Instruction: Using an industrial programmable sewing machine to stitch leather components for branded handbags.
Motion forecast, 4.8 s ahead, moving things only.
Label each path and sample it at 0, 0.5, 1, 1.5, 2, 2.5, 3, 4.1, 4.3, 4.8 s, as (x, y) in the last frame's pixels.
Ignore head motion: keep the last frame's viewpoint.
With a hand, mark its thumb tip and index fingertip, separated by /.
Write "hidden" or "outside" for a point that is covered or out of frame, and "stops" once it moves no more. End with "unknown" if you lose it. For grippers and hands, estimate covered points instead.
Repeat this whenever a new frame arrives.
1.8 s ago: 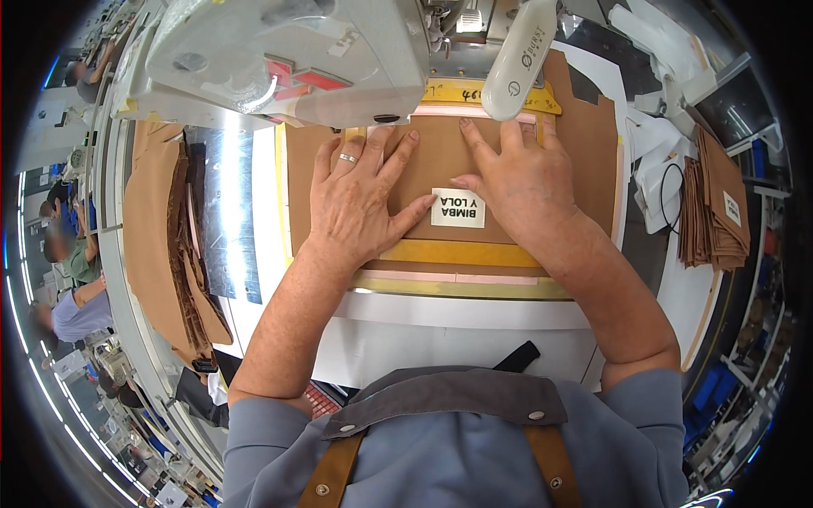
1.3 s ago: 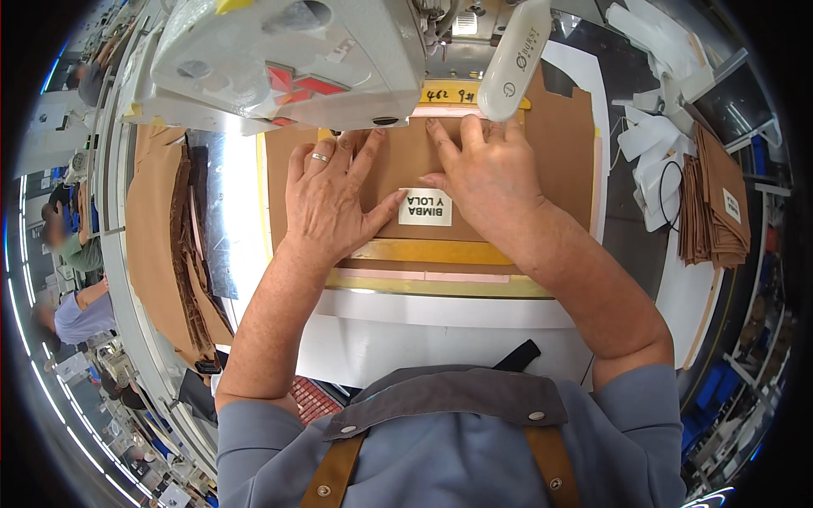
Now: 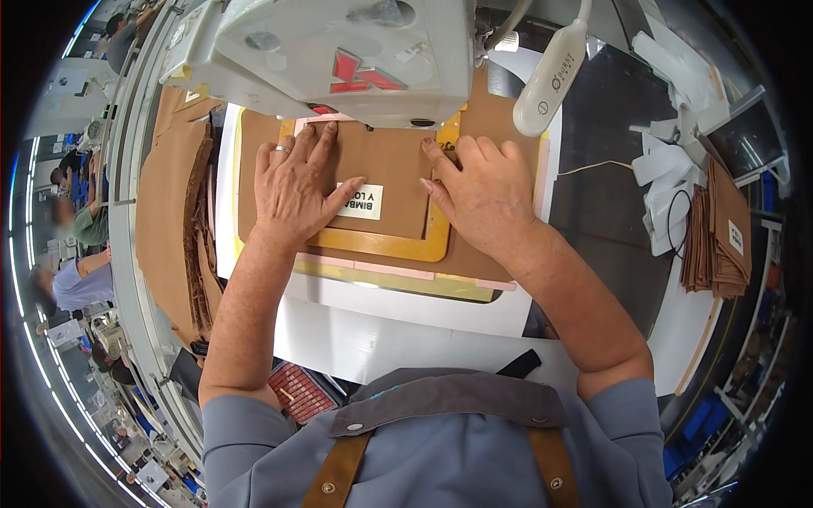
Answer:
left hand: (360, 181)/(329, 123) (400, 169)/(418, 135) (408, 161)/(426, 134) (410, 160)/(426, 133) (409, 161)/(426, 133) (259, 192)/(252, 174) (250, 209)/(239, 195) (253, 209)/(240, 194) (251, 208)/(240, 193) (477, 292)/(485, 274)
right hand: (431, 186)/(429, 147) (429, 187)/(430, 148) (430, 234)/(421, 230) (434, 237)/(429, 230) (431, 241)/(424, 232) (484, 199)/(494, 173) (507, 219)/(543, 200) (498, 239)/(528, 231) (492, 253)/(516, 238) (531, 228)/(548, 221)

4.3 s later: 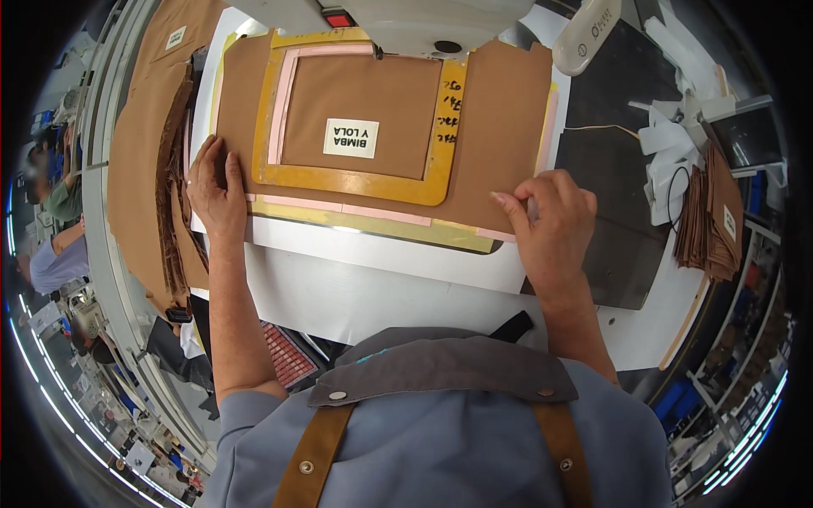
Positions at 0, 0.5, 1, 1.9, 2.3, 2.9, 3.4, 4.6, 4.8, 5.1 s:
left hand: (231, 152)/(219, 137) (478, 245)/(489, 226) (479, 235)/(495, 214) (486, 234)/(502, 218) (496, 237)/(512, 219) (506, 240)/(511, 220) (507, 267)/(527, 233) (413, 189)/(429, 141) (398, 199)/(412, 160) (405, 209)/(423, 172)
right hand: (494, 205)/(522, 191) (539, 182)/(555, 176) (542, 192)/(551, 194) (517, 137)/(539, 163) (520, 137)/(542, 161) (521, 128)/(545, 152) (537, 116)/(549, 138) (532, 118)/(545, 140) stops

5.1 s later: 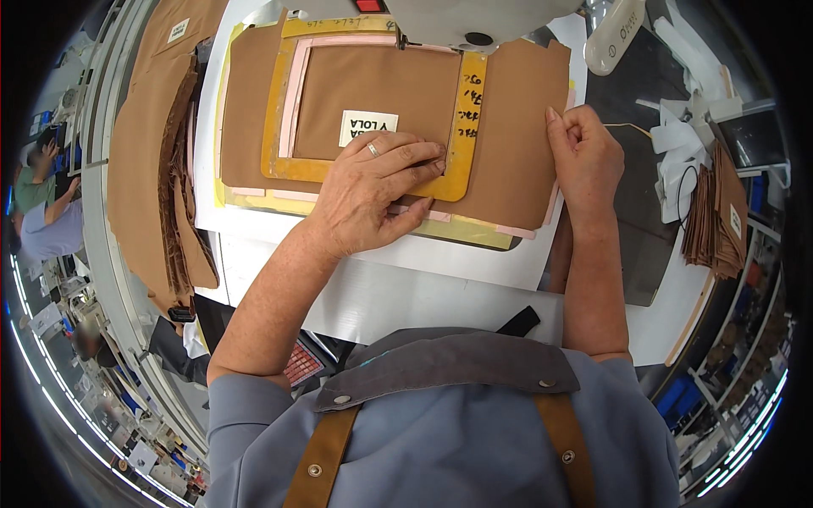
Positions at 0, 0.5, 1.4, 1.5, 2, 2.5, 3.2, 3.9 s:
left hand: (420, 204)/(438, 167) (385, 165)/(406, 150) (418, 161)/(419, 154) (419, 164)/(420, 154) (424, 183)/(432, 172) (420, 188)/(427, 174) (405, 191)/(411, 171) (414, 150)/(440, 120)
right hand: (549, 118)/(562, 134) (469, 155)/(454, 140) (453, 173)/(450, 165) (453, 175)/(454, 169) (461, 172)/(463, 170) (469, 172)/(454, 167) (457, 179)/(449, 170) (451, 198)/(445, 175)

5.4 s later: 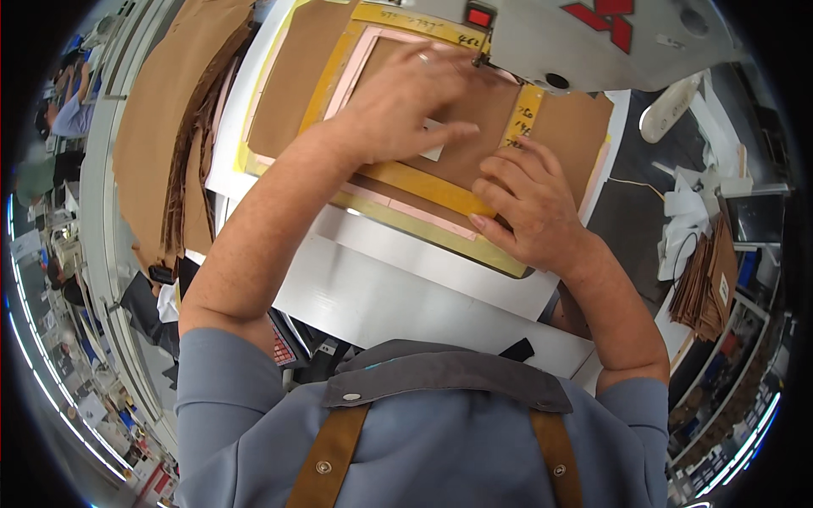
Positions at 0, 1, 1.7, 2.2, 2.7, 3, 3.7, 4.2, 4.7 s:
left hand: (463, 125)/(483, 86) (384, 188)/(398, 150) (387, 195)/(399, 152) (356, 167)/(351, 126) (428, 160)/(453, 125) (468, 153)/(502, 110) (476, 150)/(503, 99) (457, 153)/(491, 119) (460, 154)/(498, 121)
right hand: (478, 219)/(480, 193) (474, 212)/(480, 189) (475, 211)/(484, 188) (473, 216)/(482, 192) (468, 219)/(477, 193) (465, 223)/(475, 198) (460, 221)/(473, 200) (464, 224)/(472, 198) (468, 224)/(479, 197)

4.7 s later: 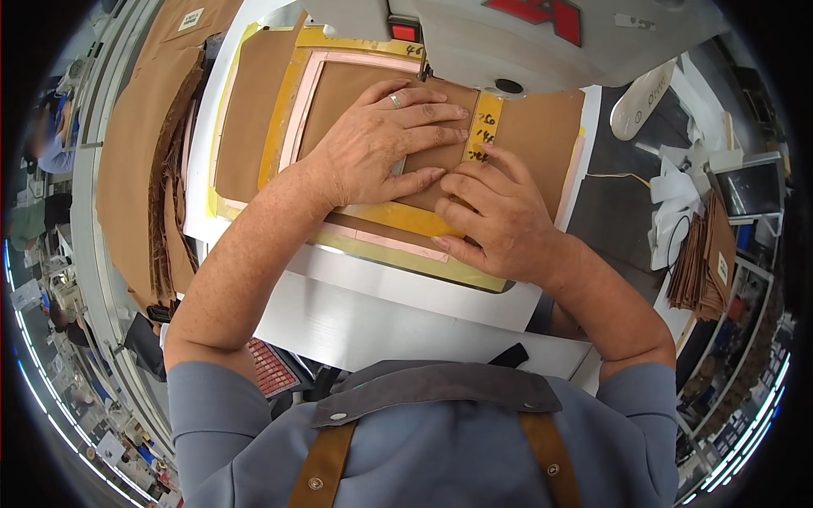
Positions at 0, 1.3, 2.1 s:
brown leather panel with BIMBA Y LOLA label: (395, 144) (407, 92) (415, 73)
left hand: (426, 171)/(462, 131) (438, 149)/(455, 130) (432, 100)/(415, 82)
right hand: (442, 243)/(450, 215) (456, 185)/(463, 156) (507, 160)/(508, 124)

